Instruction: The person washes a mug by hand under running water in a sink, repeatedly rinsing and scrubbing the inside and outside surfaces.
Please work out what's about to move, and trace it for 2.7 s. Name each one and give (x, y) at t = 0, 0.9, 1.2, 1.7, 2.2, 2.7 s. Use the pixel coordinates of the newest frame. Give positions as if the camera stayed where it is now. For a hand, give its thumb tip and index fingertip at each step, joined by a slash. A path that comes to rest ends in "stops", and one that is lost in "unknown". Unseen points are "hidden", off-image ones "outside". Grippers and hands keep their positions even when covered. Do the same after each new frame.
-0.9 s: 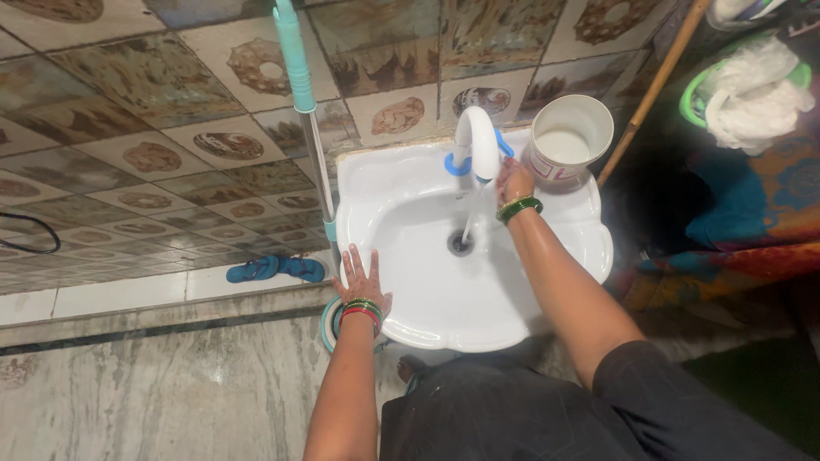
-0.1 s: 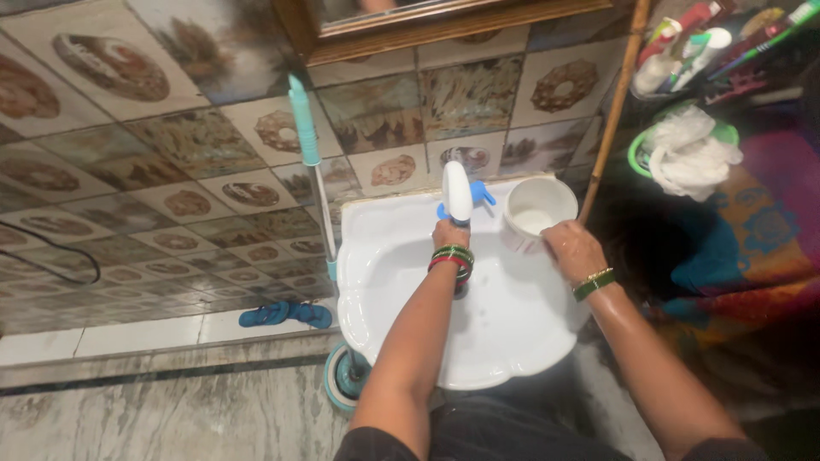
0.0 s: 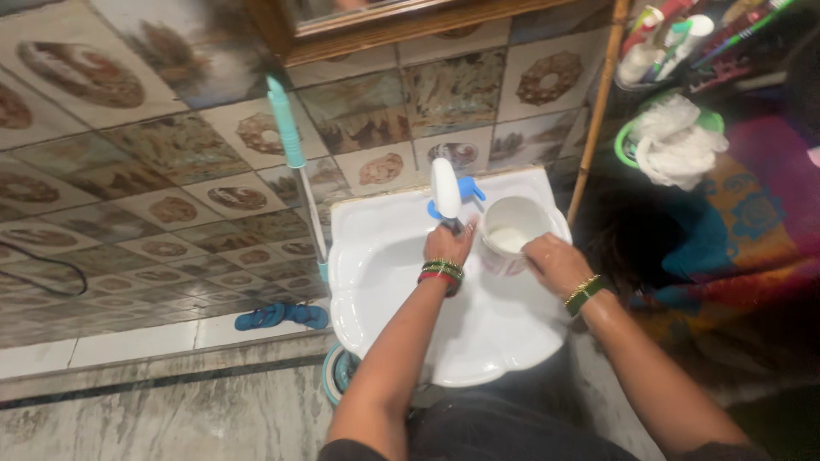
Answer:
white plastic mug with pink label: (512, 234) (467, 294) (482, 270) (446, 288) (389, 227) (380, 201)
blue tap handle: (471, 190) (471, 190) (471, 190) (471, 190) (468, 184) (464, 168)
left hand: (475, 231)/(460, 230) (486, 256)/(478, 256) (503, 224)/(486, 223) (463, 274)/(451, 262) (397, 255)/(398, 244) (387, 222)/(392, 216)
right hand: (536, 257)/(530, 252) (489, 237)/(490, 203) (487, 227)/(490, 195) (470, 247)/(464, 221) (483, 204)/(483, 191) (474, 160)/(475, 163)

